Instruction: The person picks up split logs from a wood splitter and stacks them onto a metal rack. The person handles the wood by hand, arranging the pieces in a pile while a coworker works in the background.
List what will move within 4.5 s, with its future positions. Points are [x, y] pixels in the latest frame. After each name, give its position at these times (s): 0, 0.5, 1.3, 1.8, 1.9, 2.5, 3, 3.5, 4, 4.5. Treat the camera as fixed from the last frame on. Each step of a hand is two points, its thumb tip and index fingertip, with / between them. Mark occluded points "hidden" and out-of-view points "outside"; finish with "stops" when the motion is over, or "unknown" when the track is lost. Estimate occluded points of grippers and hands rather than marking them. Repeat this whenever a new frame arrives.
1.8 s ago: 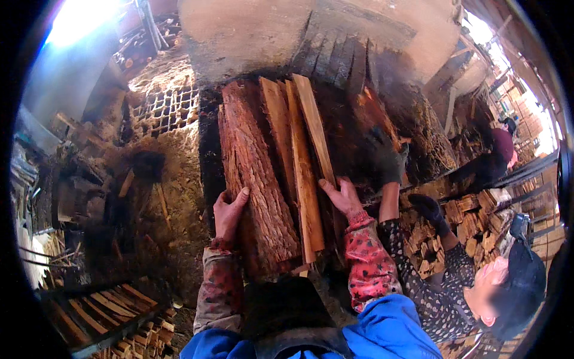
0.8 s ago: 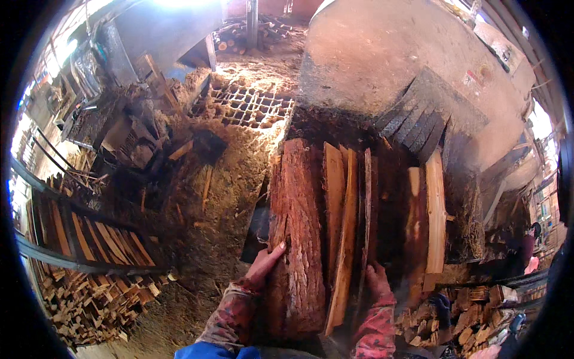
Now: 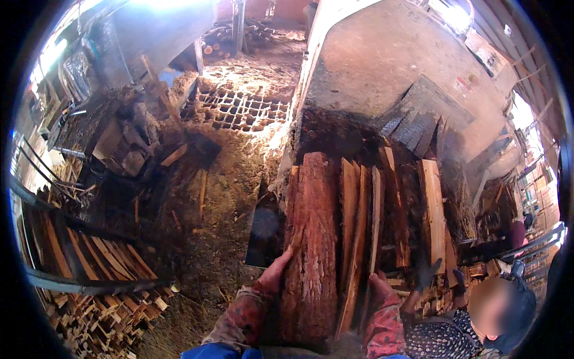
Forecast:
bundle of bark-covered wood slabs: [329, 247] [321, 242] [303, 260] [283, 263] [281, 260] [238, 273] [195, 314] [171, 335] outside hidden
left hand: [293, 248]/[304, 251] [286, 238]/[298, 236] [274, 281]/[281, 273] [257, 305]/[260, 289] [255, 310]/[256, 288] [259, 343]/[241, 311] outside/[233, 338] outside/[219, 353] outside unknown
right hand: [370, 272]/[367, 268] [365, 262]/[360, 259] [344, 270]/[342, 263] [337, 267]/[327, 261] [333, 266]/[322, 261] [302, 254]/[287, 248] [231, 241]/[218, 247] [177, 265]/[173, 277] outside unknown

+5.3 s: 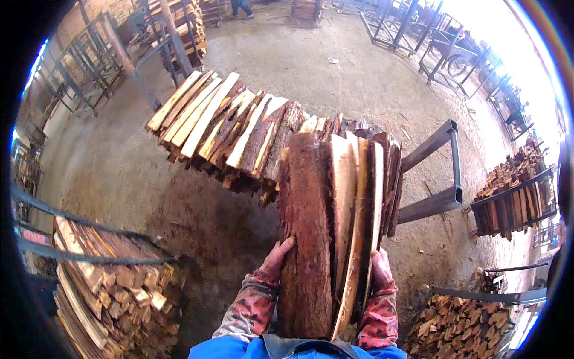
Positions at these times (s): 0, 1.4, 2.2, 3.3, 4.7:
bundle of bark-covered wood slabs: [329, 232] [300, 144] [300, 143] hidden hidden
left hand: [289, 237]/[296, 235] [284, 156]/[270, 136] [273, 165]/[271, 142] [342, 223]/[337, 218] [383, 323]/[386, 318]
right hand: [369, 251]/[365, 243] [301, 177]/[322, 169] [297, 272]/[307, 274] [313, 287]/[307, 290] [316, 356]/[309, 354]

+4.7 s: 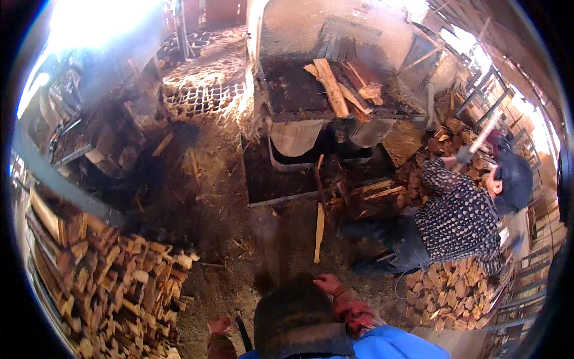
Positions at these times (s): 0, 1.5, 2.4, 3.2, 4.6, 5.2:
stack of split wood planks: [330, 87] [330, 87] [330, 87] [330, 87] [320, 96] [302, 99]
straight pale wood plank: hidden hidden hidden [330, 75] [318, 84] [302, 86]
left hand: [223, 314]/[222, 321] [280, 130]/[278, 130] [324, 109]/[318, 112] [328, 108]/[323, 110] [318, 108]/[314, 109] [300, 115]/[298, 114]
right hand: [312, 281]/[315, 279] [317, 146]/[321, 144] [354, 101]/[357, 95] [353, 102]/[356, 94] [326, 105]/[336, 104] [314, 114]/[323, 102]

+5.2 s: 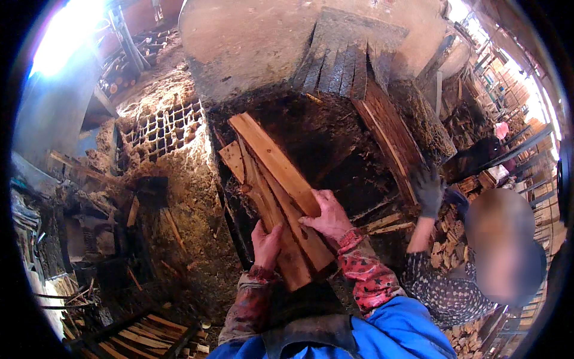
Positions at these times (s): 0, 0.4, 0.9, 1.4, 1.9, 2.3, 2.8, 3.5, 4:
stack of split wood planks: [280, 214] [272, 211] [278, 208] [279, 208] [277, 207] [277, 208] [276, 209] [278, 207] [279, 202]
straight pale wood plank: [276, 164] [271, 184] [271, 198] stops
thin wood strip: hidden hidden hidden hidden [331, 158] [317, 169] [305, 184] [305, 184] hidden
forked pale wood plank: hidden hidden hidden hidden hidden hidden [339, 168] [318, 163] [292, 176]
left hand: [280, 225]/[277, 215] [264, 214]/[274, 216] [281, 217]/[272, 212] stops
right hand: [300, 222]/[314, 189] [289, 239]/[301, 211] [298, 239]/[301, 220] [321, 224]/[327, 206] [361, 190]/[371, 172] [337, 206]/[340, 203] [335, 211]/[341, 196] [339, 226]/[353, 203] [313, 237]/[324, 214]

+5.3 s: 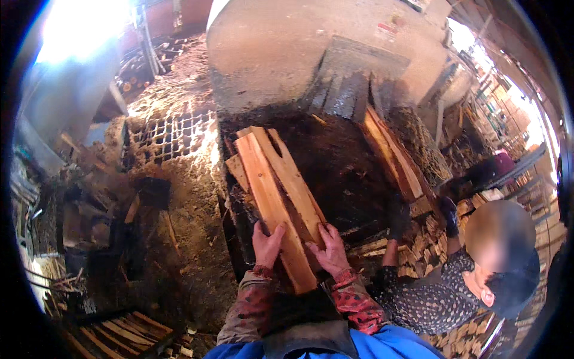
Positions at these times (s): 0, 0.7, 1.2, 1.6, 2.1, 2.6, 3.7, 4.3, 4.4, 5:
thin wood strip: hidden hidden [329, 223] [326, 222] [316, 208] hidden hidden hidden hidden hidden
forked pale wood plank: [291, 184] [295, 185] [303, 201] [302, 201] [299, 190] [300, 196] [299, 200] hidden hidden hidden
narrow dark bark strip: hidden [326, 169] [320, 162] [330, 175] [292, 190] [283, 204] [277, 205] [282, 205] [281, 205] [277, 208]
wood slab with rough bark back: hidden hidden hidden hidden hidden [329, 178] [330, 180] [298, 192] [297, 190] [292, 190]
right hand: [309, 244]/[322, 225] [310, 245]/[320, 227] [348, 200]/[359, 186] [342, 219]/[353, 205] [311, 260]/[328, 234] [306, 266]/[314, 252] [352, 218]/[357, 205] [314, 236]/[320, 221] [311, 235]/[320, 219] [306, 234]/[320, 218]

